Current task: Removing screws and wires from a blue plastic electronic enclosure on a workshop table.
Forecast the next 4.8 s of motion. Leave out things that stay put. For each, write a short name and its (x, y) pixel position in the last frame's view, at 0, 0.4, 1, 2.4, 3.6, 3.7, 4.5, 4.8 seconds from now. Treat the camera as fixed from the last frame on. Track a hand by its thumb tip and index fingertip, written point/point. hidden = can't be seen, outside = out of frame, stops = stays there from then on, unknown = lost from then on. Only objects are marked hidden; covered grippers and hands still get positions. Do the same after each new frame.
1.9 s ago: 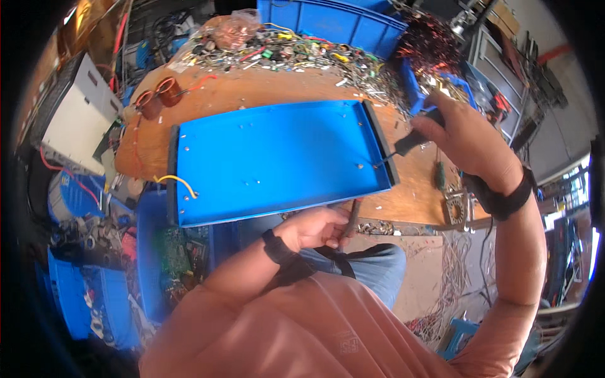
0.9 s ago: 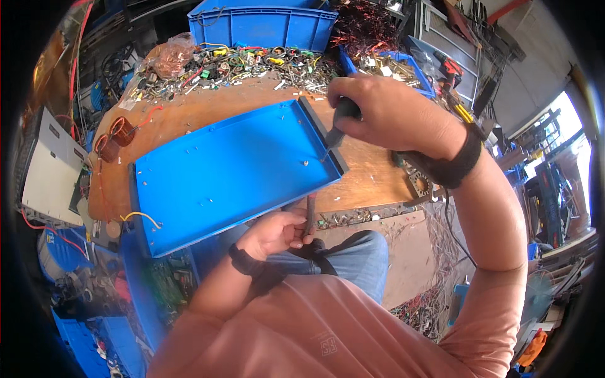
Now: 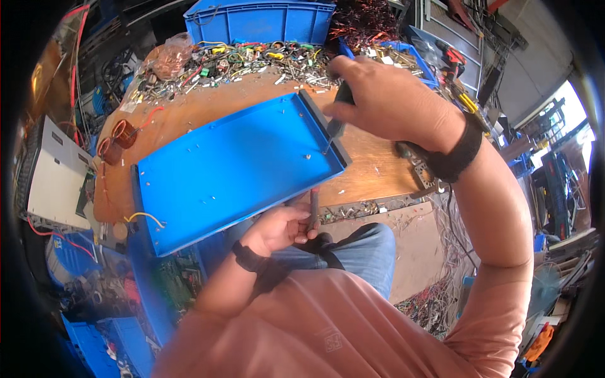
large green-handled screwdriver: (338, 118) (329, 121) (330, 120) (345, 173) stops
right hand: (338, 100)/(349, 87) (333, 103)/(339, 85) (332, 109)/(341, 95) (320, 152)/(320, 148) (320, 150)/(322, 148) (321, 150)/(323, 149) (326, 150)/(323, 147) (333, 125)/(328, 118)

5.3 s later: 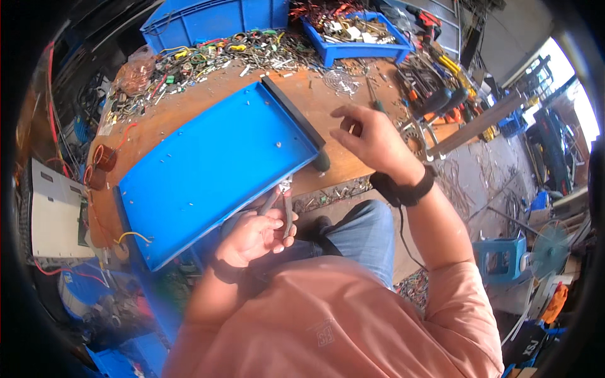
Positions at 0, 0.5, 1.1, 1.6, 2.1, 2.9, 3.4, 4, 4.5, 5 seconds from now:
blue enclosure panel with black ends: (216, 168) (216, 168) (216, 168) (216, 168) (216, 168) (216, 168) (211, 167) (224, 163) (259, 127) (254, 132)
large green-handled screwdriver: (320, 161) (320, 161) (320, 161) (320, 161) (318, 140) (357, 131) stops
needle-nose pliers with red-grey handles: (283, 194) (297, 213) (179, 43) (139, 45) (56, 157) (143, 234) (107, 283) (112, 265) (112, 129) (98, 187)
left hand: (278, 222)/(293, 220) (281, 249)/(298, 240) (174, 64)/(179, 63) (141, 72)/(150, 69) (74, 191)/(83, 165) (165, 267)/(178, 248) (118, 284)/(116, 269) (132, 259)/(127, 245) (131, 140)/(137, 128) (127, 180)/(130, 166)
right hand: (336, 132)/(337, 116) (367, 192)/(365, 178) (369, 215)/(364, 205) (347, 200)/(348, 180) (329, 157)/(330, 136) (344, 153)/(348, 131) (299, 127)/(313, 122) (319, 137)/(328, 141) (346, 158)/(354, 166) (354, 126)/(362, 121)

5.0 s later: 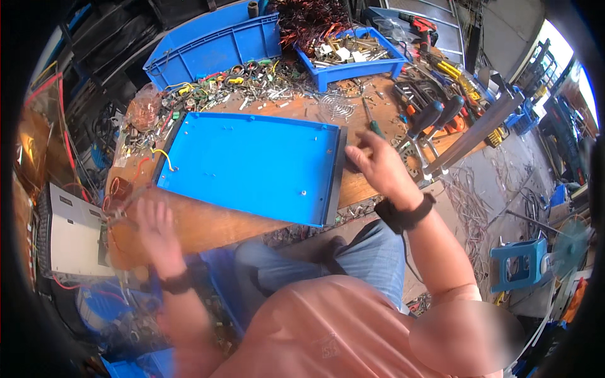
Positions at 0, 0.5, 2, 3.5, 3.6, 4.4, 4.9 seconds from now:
blue enclosure panel with black ends: (253, 165) (250, 166) (225, 194) (220, 157) (220, 158) (215, 166) (215, 166)
needle-nose pliers with red-grey handles: (117, 215) (197, 206) (152, 264) (123, 293) (124, 293) (224, 253) (216, 245)
left hand: (143, 210)/(146, 197) (216, 226)/(228, 203) (174, 279)/(183, 264) (146, 305)/(139, 291) (149, 304)/(142, 290) (238, 294)/(256, 273) (231, 279)/(247, 270)
right hand: (348, 153)/(359, 145) (340, 141)/(346, 129) (232, 150)/(247, 161) (242, 161)/(243, 163) (242, 162)/(243, 164) (243, 270)/(235, 262) (226, 262)/(219, 261)

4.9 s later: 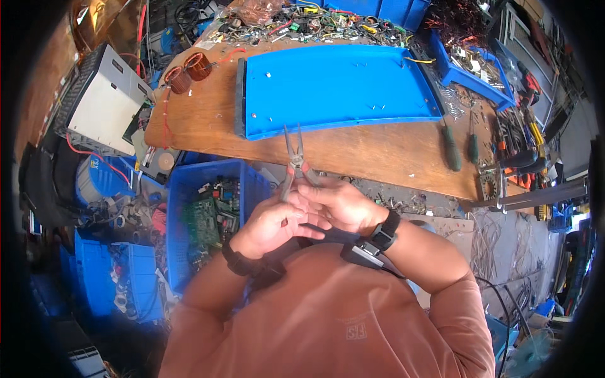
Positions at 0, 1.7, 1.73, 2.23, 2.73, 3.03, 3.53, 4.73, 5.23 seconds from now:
blue enclosure panel with black ends: (338, 87) (343, 67) (343, 66) (344, 63) (334, 64) (332, 64) (335, 68) (367, 81) (367, 81)
needle-nose pliers with red-grey handles: (298, 163) (295, 153) (294, 153) (325, 133) (299, 111) (299, 112) hidden (296, 123) (305, 119)
left hand: (298, 206)/(317, 205) (236, 107)/(232, 82) (234, 108)/(231, 83) (220, 114)/(221, 88) (211, 123)/(211, 96) (211, 125)/(210, 97) (214, 132)/(213, 100) (293, 137)/(319, 137) (319, 113)/(329, 105)
right hand: (302, 186)/(287, 182) (295, 189)/(281, 190) (295, 191)/(282, 191) (346, 163)/(337, 153) (313, 123)/(320, 121) (313, 125)/(315, 123) (305, 124)/(306, 114) (315, 129)/(316, 126) (319, 121)/(318, 114)

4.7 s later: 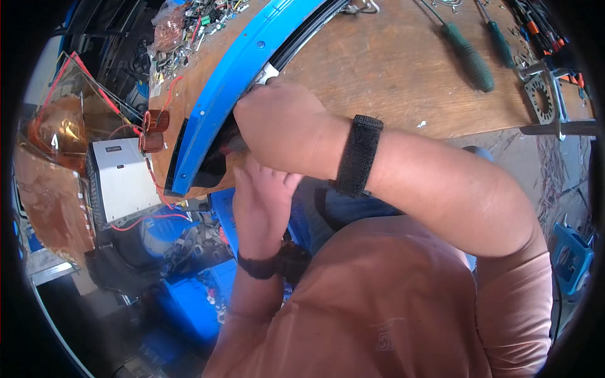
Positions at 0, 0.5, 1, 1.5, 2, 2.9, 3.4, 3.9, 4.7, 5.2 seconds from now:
blue enclosure panel with black ends: (248, 55) (248, 55) (248, 55) (248, 55) (248, 55) (221, 73) (227, 78) (237, 81) (244, 74) (241, 89)
large green-handled screwdriver: (468, 56) (468, 56) (468, 56) (468, 56) (468, 56) (459, 50) hidden (136, 130) (131, 148) (129, 174)
needle-nose pliers with red-grey handles: (230, 146) (232, 140) (235, 132) (246, 130) (258, 134) (266, 134) (280, 144) (292, 145) (300, 146) (301, 147)
left hand: (230, 171)/(264, 143) (238, 125)/(248, 103) (231, 114)/(240, 91) (238, 112)/(243, 95) (249, 118)/(251, 88) (260, 122)/(254, 106) (272, 130)/(268, 123) (284, 131)/(285, 111) (296, 128)/(286, 111) (296, 130)/(287, 115)
right hand: (255, 138)/(258, 128) (249, 130)/(247, 119) (257, 120)/(253, 100) (272, 124)/(272, 104) (274, 123)/(271, 94) (458, 64)/(466, 35) unknown

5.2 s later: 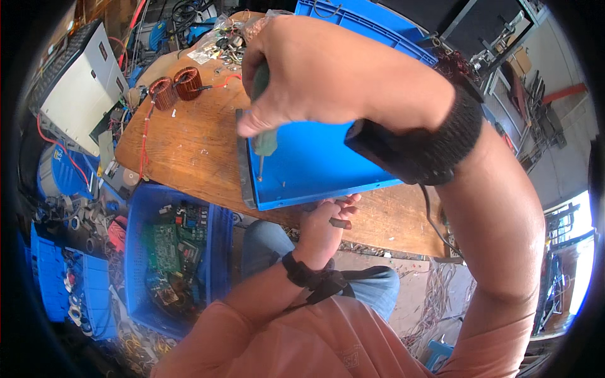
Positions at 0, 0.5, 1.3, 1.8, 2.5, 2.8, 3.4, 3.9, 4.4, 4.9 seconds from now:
blue enclosure panel with black ends: (331, 156) (324, 162) (358, 145) (360, 143) (334, 130) (338, 128) (345, 145) (333, 144) (314, 141) (309, 136)
large green-handled screwdriver: (265, 132) (260, 121) (469, 215) (421, 206) (428, 212) stops
needle-nose pliers with red-grey handles: (337, 217) (339, 214) (335, 193) (322, 183) (300, 177) (302, 171) (319, 171) (311, 165) (292, 169) (285, 155)
left hand: (338, 205)/(345, 194) (343, 208)/(352, 200) (336, 194)/(347, 179) (326, 185)/(333, 165) (312, 188)/(319, 170) (313, 188)/(318, 167) (323, 175)/(326, 155) (312, 162)/(318, 149) (300, 161)/(304, 148) (295, 146)/(298, 135)
right hand: (257, 124)/(273, 93) (256, 86)/(267, 82) (467, 221)/(477, 213) (420, 216)/(427, 206) (372, 144)/(370, 136) (373, 141)/(367, 131) (365, 157)/(364, 150) (353, 153)/(352, 143) (341, 140)/(350, 124) (338, 136)/(347, 122)

